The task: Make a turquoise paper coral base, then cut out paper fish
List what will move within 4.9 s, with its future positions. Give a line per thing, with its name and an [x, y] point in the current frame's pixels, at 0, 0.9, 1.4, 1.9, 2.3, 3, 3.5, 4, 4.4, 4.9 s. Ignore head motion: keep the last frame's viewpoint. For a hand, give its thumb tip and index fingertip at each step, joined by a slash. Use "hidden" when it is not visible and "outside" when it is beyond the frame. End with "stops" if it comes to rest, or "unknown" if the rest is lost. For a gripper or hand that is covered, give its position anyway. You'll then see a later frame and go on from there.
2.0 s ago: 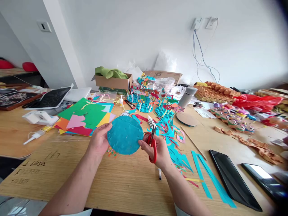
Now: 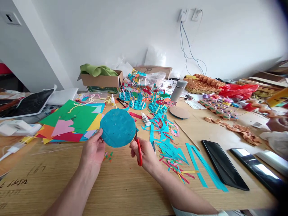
turquoise paper disc with loops: [118, 128] [119, 128] [119, 127] [119, 132] [117, 137] [117, 138] [117, 138] [117, 139] [117, 139] [119, 144]
red-handled scissors: [139, 148] [139, 147] [140, 147] [146, 143] [145, 144] [144, 146] stops
left hand: [103, 129]/[101, 127] [104, 130]/[102, 129] [104, 130]/[102, 128] [103, 127]/[101, 127] [104, 129]/[100, 127] [104, 130]/[100, 127] [105, 129]/[100, 127] [105, 130]/[101, 128] [105, 130]/[101, 128] [108, 132]/[104, 130]
right hand: [128, 140]/[132, 150] [130, 138]/[132, 150] [130, 137]/[132, 151] [137, 136]/[138, 148] [135, 142]/[141, 151] [133, 145]/[140, 154] [133, 145]/[141, 155] [134, 145]/[139, 155] [135, 143]/[138, 154] [134, 145]/[141, 155]

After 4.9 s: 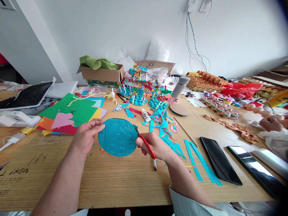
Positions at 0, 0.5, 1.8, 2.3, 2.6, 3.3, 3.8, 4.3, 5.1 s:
turquoise paper disc with loops: [118, 137] [117, 138] [117, 139] [116, 135] [114, 132] [112, 127] [110, 124] [110, 124] [128, 124]
red-handled scissors: [144, 142] [144, 142] [144, 142] [142, 142] [142, 143] [146, 136] [139, 142] [138, 142] [139, 146]
right hand: [134, 139]/[140, 149] [132, 141]/[142, 150] [132, 143]/[141, 151] [133, 139]/[137, 151] [130, 141]/[138, 151] [134, 131]/[140, 140] [133, 141]/[141, 135] [138, 136]/[136, 134] [149, 122]/[150, 129]

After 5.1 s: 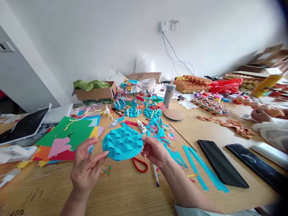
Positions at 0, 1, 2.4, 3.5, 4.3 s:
turquoise paper disc with loops: [122, 143] [119, 137] [120, 138] [128, 175] [128, 186]
left hand: [106, 154]/[107, 153] [105, 146]/[104, 145] [106, 146]/[106, 145] [117, 156]/[116, 163] [122, 160]/[113, 172]
right hand: [142, 137]/[144, 144] [138, 138]/[135, 146] [142, 134]/[142, 144] [132, 150]/[136, 156] [127, 158]/[136, 163]

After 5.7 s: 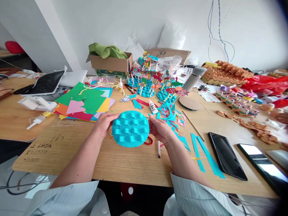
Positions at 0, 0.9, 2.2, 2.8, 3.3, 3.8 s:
turquoise paper disc with loops: [130, 129] [133, 125] [131, 121] [109, 106] [99, 103] [103, 105]
red paper scrap: [143, 103] [143, 103] [143, 103] [143, 103] [138, 99] hidden
left hand: [122, 116]/[121, 118] [122, 112]/[121, 116] [121, 111]/[119, 113] [98, 105]/[101, 102] [86, 107]/[88, 101] [89, 106]/[90, 100]
right hand: [147, 114]/[145, 123] [148, 116]/[149, 123] [148, 116]/[148, 122] [149, 112]/[145, 116] [136, 103]/[138, 102] [135, 105]/[139, 102]

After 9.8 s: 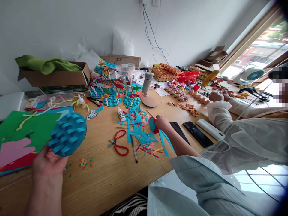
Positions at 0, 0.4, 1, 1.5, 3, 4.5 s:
turquoise paper disc with loops: [68, 134] [68, 134] [89, 142] [91, 141] [89, 134] [89, 134]
white paper fish drawing: [92, 115] [92, 115] [92, 115] [92, 115] [92, 115] [86, 118]
left hand: [51, 141]/[50, 140] [50, 143]/[49, 142] [68, 138]/[68, 141] [67, 137]/[73, 138] [76, 139]/[77, 133] [80, 139]/[82, 134]
right hand: [155, 121]/[155, 120] [155, 122]/[154, 123] [111, 128]/[113, 132] [104, 130]/[108, 133] [90, 105]/[92, 102] [87, 119]/[89, 118]

